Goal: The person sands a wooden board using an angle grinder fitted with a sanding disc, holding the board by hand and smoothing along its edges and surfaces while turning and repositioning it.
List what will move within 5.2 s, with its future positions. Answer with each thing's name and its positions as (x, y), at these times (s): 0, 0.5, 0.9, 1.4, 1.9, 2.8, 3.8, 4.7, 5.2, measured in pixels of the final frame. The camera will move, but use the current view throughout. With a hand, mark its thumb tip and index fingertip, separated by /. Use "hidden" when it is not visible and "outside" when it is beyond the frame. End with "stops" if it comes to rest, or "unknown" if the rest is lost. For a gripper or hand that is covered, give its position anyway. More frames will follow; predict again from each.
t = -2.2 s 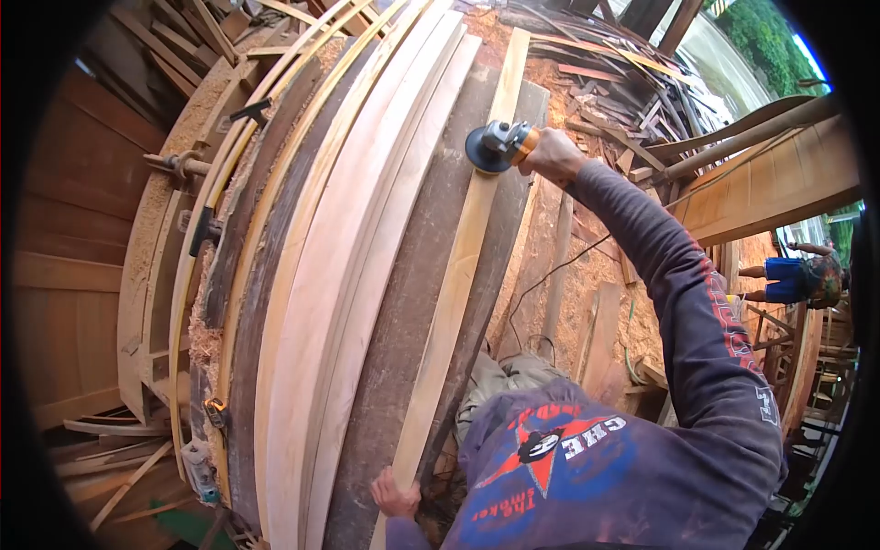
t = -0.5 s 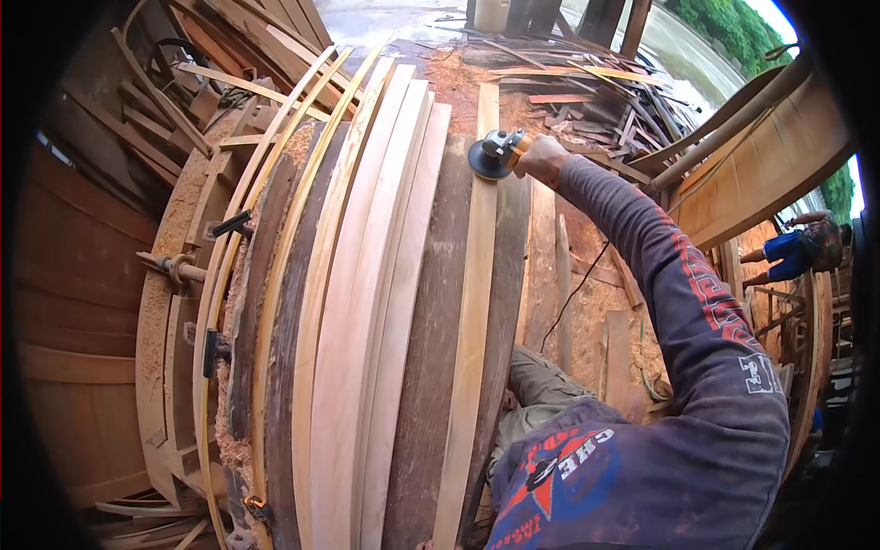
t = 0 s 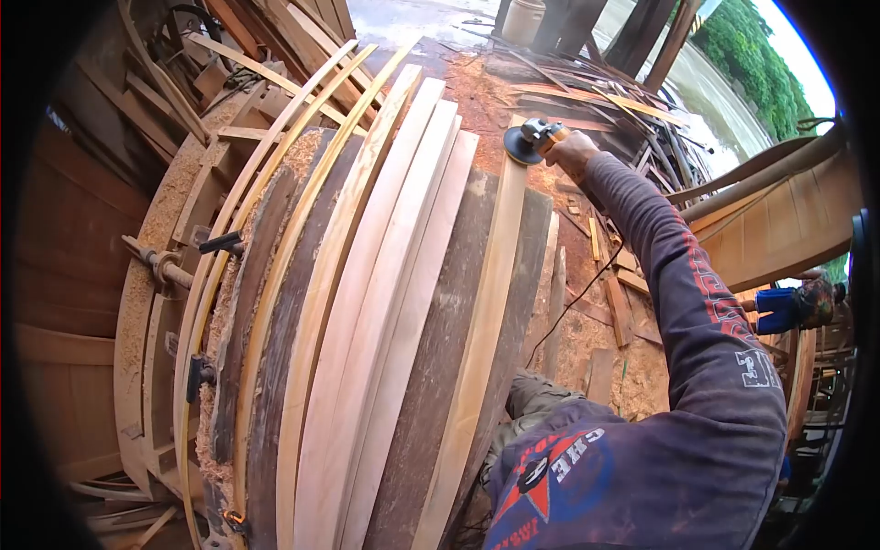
orange angle grinder with sanding disc: (543, 139) (545, 164) (545, 186) (511, 324) (482, 443) (528, 319) (499, 392) (469, 512) (538, 360)
long narrow yellowish wooden board: (477, 355) (473, 370) (471, 381) (450, 437) (446, 456) (460, 430) (442, 487) (448, 469) (461, 445)

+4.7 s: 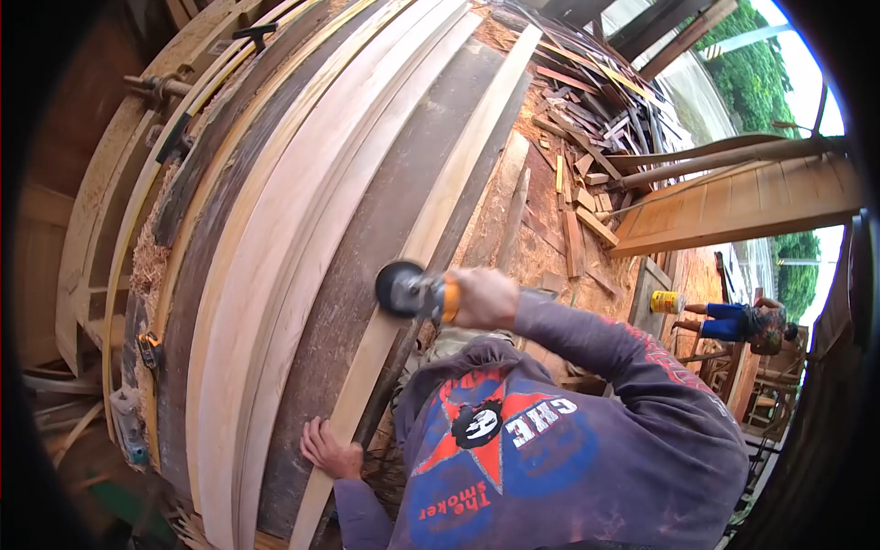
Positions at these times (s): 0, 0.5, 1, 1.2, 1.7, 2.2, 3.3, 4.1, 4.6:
orange angle grinder with sanding disc: (430, 296) (512, 145) (527, 83) (516, 106) (448, 246) (497, 172) (557, 43) (552, 23) (531, 63)
long narrow yellowish wooden board: (403, 282) (419, 264) (422, 257) (414, 258) (405, 227) (428, 227) (469, 147) stops
left hand: (340, 438)/(326, 423) (340, 438)/(325, 421) (342, 435)/(325, 419) (343, 434)/(327, 419) (345, 430)/(322, 421) (383, 369)/(353, 336) (473, 164)/(454, 145) stops
right hand: (447, 314)/(450, 287) (521, 171)/(524, 157) (533, 110)/(531, 108) (519, 129)/(525, 123) (464, 278)/(471, 261) (513, 197)/(509, 183) (564, 54)/(567, 56) (556, 35)/(558, 38) (545, 77)/(543, 75)

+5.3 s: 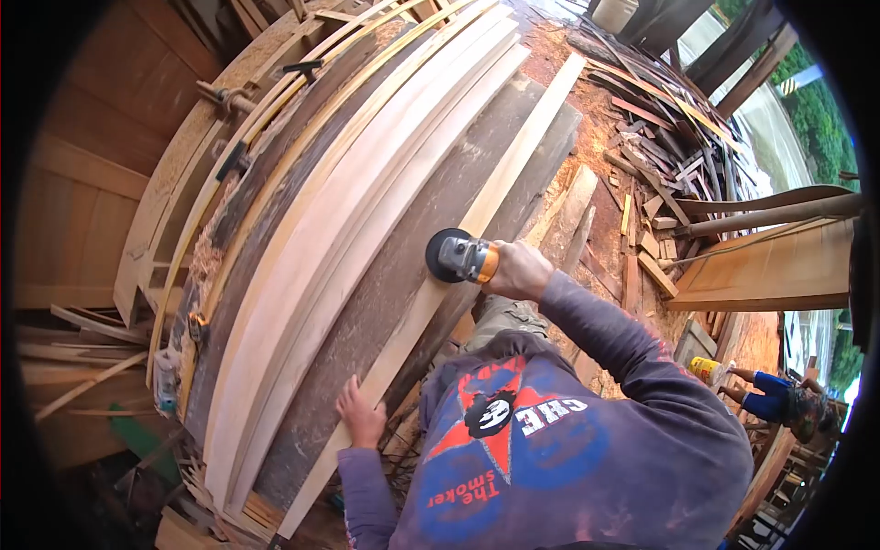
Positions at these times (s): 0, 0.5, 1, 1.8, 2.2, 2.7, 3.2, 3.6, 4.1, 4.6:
orange angle grinder with sanding disc: (472, 258) (516, 269) (488, 277) (566, 122) (590, 85) (601, 64) (587, 63) (582, 70) (563, 100) (546, 138)
long narrow yellowish wooden board: (424, 305) (387, 333) (424, 304) (473, 234) (489, 220) (490, 228) (486, 237) (481, 243) (476, 251) (462, 256)
left hand: (382, 400)/(356, 374) (357, 416)/(332, 396) (408, 355)/(376, 339) (422, 328)/(402, 312) (419, 330)/(401, 312) stops
right hand: (491, 282)/(487, 260) (518, 306)/(524, 282) (499, 304)/(502, 279) (572, 142)/(574, 134) (593, 103)/(597, 100) (601, 81)/(606, 80) (594, 77)/(598, 75) (590, 87)/(592, 83) (571, 115)/(573, 109) (563, 151)/(562, 138)

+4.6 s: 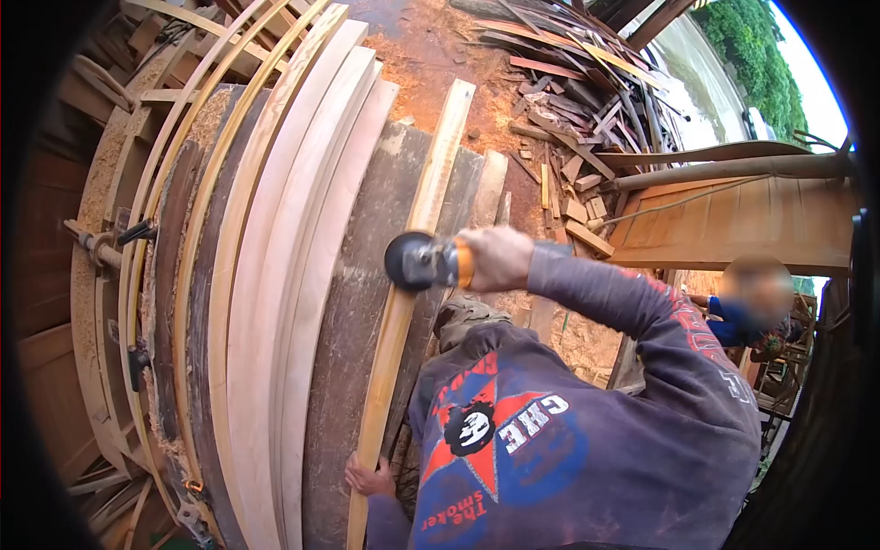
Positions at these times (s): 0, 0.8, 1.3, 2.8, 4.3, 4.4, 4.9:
orange angle grinder with sanding disc: (440, 263) (507, 92) (484, 99) (402, 371) (482, 81) (473, 85) (432, 247)
long narrow yellowish wooden board: (384, 364) (390, 349) (386, 357) (375, 403) (383, 370) (384, 372) (390, 347)
right hand: (465, 282)/(462, 253) (517, 118)/(523, 111) (502, 124)/(502, 117) (430, 387)/(425, 361) (497, 108)/(504, 101) (489, 115)/(490, 105) (454, 258)/(453, 230)

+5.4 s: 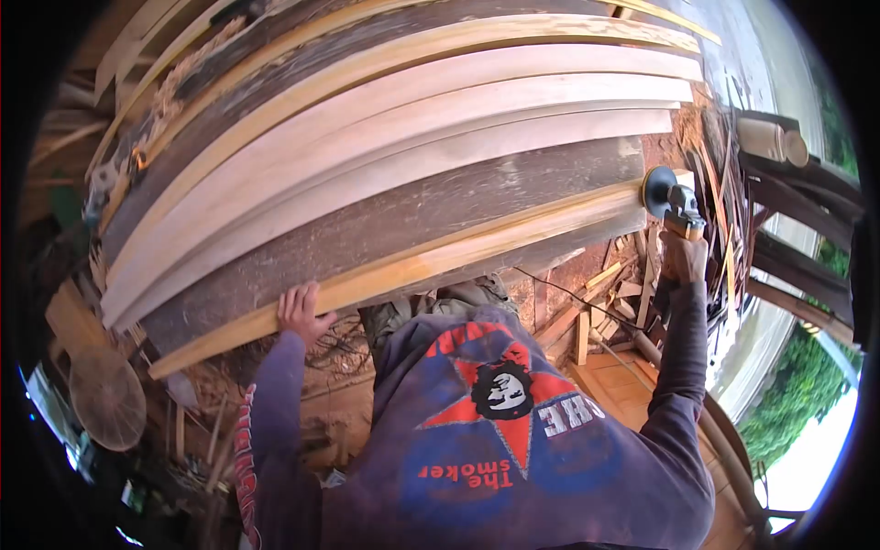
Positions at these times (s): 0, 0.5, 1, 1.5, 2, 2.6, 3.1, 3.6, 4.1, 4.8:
orange angle grinder with sanding disc: (679, 209) (462, 273) (264, 338) (291, 346) (405, 302) (503, 267) (289, 339) (218, 366) (308, 360) (501, 315)
long narrow yellowish wooden board: (419, 261) (290, 316) (294, 300) (340, 286) (399, 263) (380, 262) (290, 299) (238, 331) (270, 318) (378, 251)
left hand: (329, 311)/(316, 284) (311, 325)/(295, 299) (168, 359)/(173, 372) (176, 346)/(186, 347) (174, 348)/(180, 347) (174, 349)/(174, 362) (170, 352)/(166, 365) (167, 350)/(159, 355) (163, 345)/(154, 354) (164, 340)/(158, 351)
right hand: (665, 235)/(669, 227) (455, 310)/(466, 300) (269, 365)/(274, 348) (289, 371)/(301, 353) (397, 340)/(415, 327) (486, 298)/(501, 289) (289, 366)/(300, 350) (224, 387)/(231, 375) (303, 381)/(320, 372) (480, 336)/(496, 325)

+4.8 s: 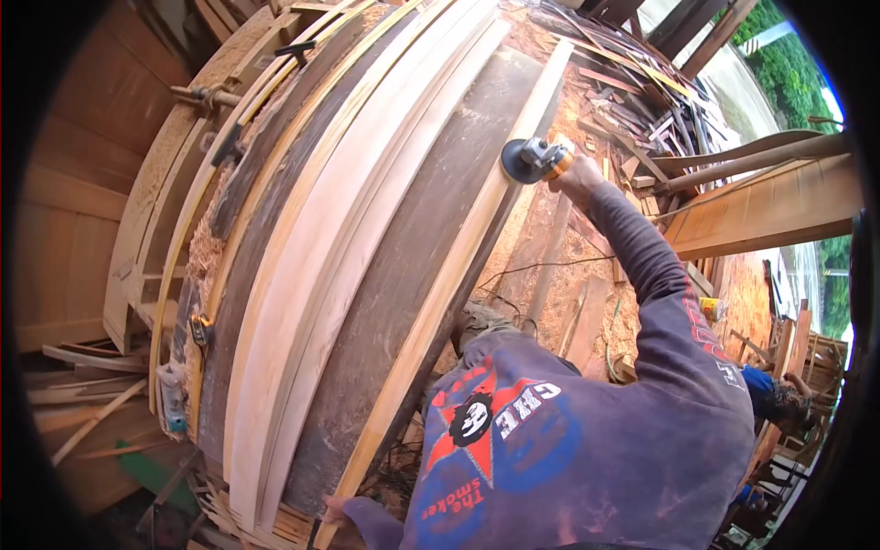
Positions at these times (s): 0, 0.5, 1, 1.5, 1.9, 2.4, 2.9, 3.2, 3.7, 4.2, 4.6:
orange angle grinder with sanding disc: (545, 159) (531, 148) (461, 273) (376, 432) (432, 366) (515, 181) (558, 88) (530, 127) (555, 99) (580, 51) (579, 35)
long narrow yellowish wooden board: (450, 275) (439, 283) (429, 310) (391, 396) (398, 387) (436, 324) (457, 280) (454, 273) (467, 254) (488, 211) (488, 204)
left hand: (319, 495)/(319, 513) (325, 495)/(327, 516) (328, 499)/(336, 521) (328, 497)/(329, 518) (333, 494)/(332, 521) (330, 498)/(331, 521) (341, 485)/(337, 510) (341, 480)/(336, 503) (349, 467)/(341, 488) (388, 357)/(365, 372) (393, 327)/(370, 338)
right hand: (550, 183)/(551, 172) (544, 175)/(549, 166) (478, 302)/(483, 284) (392, 452)/(390, 431) (447, 389)/(448, 370) (522, 211)/(529, 201) (565, 113)/(570, 110) (545, 144)/(550, 138) (564, 120)/(571, 117) (586, 67)/(583, 62) (583, 53)/(583, 50)

